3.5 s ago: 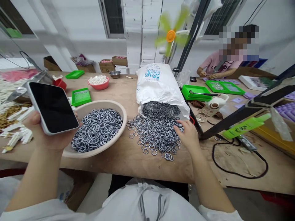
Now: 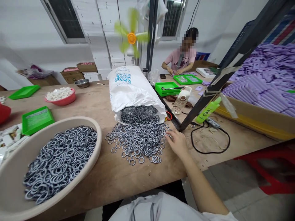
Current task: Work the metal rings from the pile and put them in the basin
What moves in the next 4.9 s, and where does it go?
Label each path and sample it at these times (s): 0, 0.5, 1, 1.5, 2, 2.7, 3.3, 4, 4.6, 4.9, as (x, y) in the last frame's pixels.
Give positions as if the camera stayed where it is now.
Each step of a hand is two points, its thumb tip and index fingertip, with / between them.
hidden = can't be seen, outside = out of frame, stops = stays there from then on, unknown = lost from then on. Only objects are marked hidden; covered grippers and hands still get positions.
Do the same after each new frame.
small white-handled trimming knife: (170, 136) (173, 135) (173, 135) (170, 135) (164, 132) (136, 137) (133, 143) (143, 132) (142, 133) (135, 140)
small bunch of metal rings: hidden hidden hidden hidden (137, 137) (128, 141) (129, 144) (128, 145) (127, 145) (132, 141)
right hand: (166, 135)/(166, 134) (170, 136)/(171, 133) (175, 139)/(172, 133) (171, 138)/(169, 134) (160, 131)/(158, 132) (135, 137)/(135, 140) (131, 145)/(135, 148) (139, 132)/(144, 136) (136, 133)/(141, 138) (129, 141)/(136, 145)

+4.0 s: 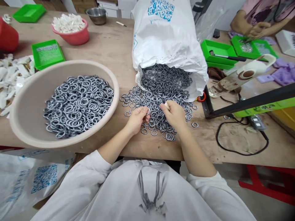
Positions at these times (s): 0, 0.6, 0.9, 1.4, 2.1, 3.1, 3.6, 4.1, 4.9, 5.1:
small white-handled trimming knife: (166, 105) (164, 105) (156, 111) (157, 113) (151, 114) (156, 108) (155, 109) (150, 113) (198, 108) (197, 108)
left hand: (151, 107)/(149, 114) (146, 106)/(147, 107) (154, 109)/(152, 109) (152, 108)/(153, 117) (151, 107)/(146, 117) (152, 108)/(149, 113) (154, 111)/(149, 120) (149, 106)/(145, 117) (149, 111)/(149, 115) (128, 106)/(128, 111)
right hand: (161, 103)/(164, 109) (157, 104)/(161, 111) (148, 109)/(153, 116) (148, 114)/(148, 110) (151, 111)/(154, 119) (149, 111)/(152, 111) (148, 110)/(147, 110) (148, 114)/(149, 120) (194, 108)/(195, 110) (195, 108)/(195, 109)

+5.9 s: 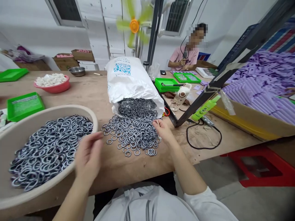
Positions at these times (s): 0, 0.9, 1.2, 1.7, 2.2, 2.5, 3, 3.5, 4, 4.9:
small white-handled trimming knife: (158, 123) (140, 124) (132, 134) (138, 129) (170, 133) (166, 135) (142, 142) (134, 146) (140, 134) (141, 136)
metal ring: hidden (133, 131) (129, 133) (129, 136) (75, 135) hidden hidden hidden hidden hidden
small bunch of metal rings: hidden hidden hidden hidden hidden hidden (134, 147) (131, 146) (129, 149) (134, 139)
left hand: (107, 139)/(109, 133) (134, 127)/(132, 135) (130, 126)/(129, 134) (131, 131)/(130, 140) (77, 137)/(76, 132) (98, 138)/(92, 128) (134, 142)/(135, 149) (132, 140)/(130, 146) (130, 146)/(131, 154) (134, 136)/(132, 142)
right hand: (152, 122)/(151, 124) (135, 125)/(135, 128) (130, 136)/(134, 142) (136, 128)/(138, 133) (164, 132)/(166, 134) (158, 134)/(161, 138) (131, 147)/(133, 141) (130, 149)/(136, 152) (136, 134)/(140, 139) (132, 139)/(136, 138)

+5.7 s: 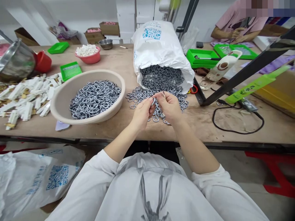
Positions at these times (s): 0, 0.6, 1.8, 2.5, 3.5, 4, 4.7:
small white-handled trimming knife: (164, 95) (158, 98) (171, 96) (159, 99) (164, 99) (160, 103) (154, 108)
small bunch of metal rings: hidden hidden hidden (155, 100) (142, 102) (135, 106) (135, 110)
left hand: (155, 96)/(151, 107) (157, 96)/(151, 107) (143, 100)/(146, 99) (155, 98)/(155, 104) (143, 99)/(143, 103) (138, 108)/(136, 109) (139, 114)/(138, 114)
right hand: (159, 93)/(155, 101) (155, 97)/(161, 107) (170, 99)/(166, 95) (154, 100)/(155, 100) (165, 93)/(166, 103) (160, 98)/(161, 106) (148, 109)/(149, 108)

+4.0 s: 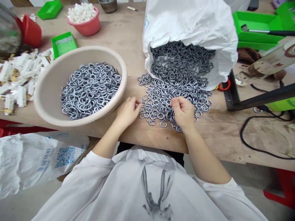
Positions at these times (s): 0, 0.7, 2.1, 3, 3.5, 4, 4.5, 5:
small white-handled trimming knife: (172, 105) (162, 111) (163, 109) (141, 98) (165, 110) (155, 120) (154, 104) (164, 106)
small bunch of metal rings: (138, 104) (138, 109) (159, 106) (126, 118) (151, 115) (152, 117) (137, 119) (152, 110)
left hand: (141, 106)/(139, 107) (143, 113)/(140, 113) (163, 98)/(158, 107) (126, 107)/(128, 111) (152, 107)/(150, 120) (154, 108)/(150, 120) (142, 111)/(145, 116) (154, 107)/(152, 113)
right hand: (173, 98)/(172, 108) (154, 111)/(156, 109) (159, 110)/(162, 116) (137, 102)/(140, 102) (156, 110)/(157, 114) (149, 122)/(159, 128) (152, 108)/(156, 107) (154, 106)/(157, 109)

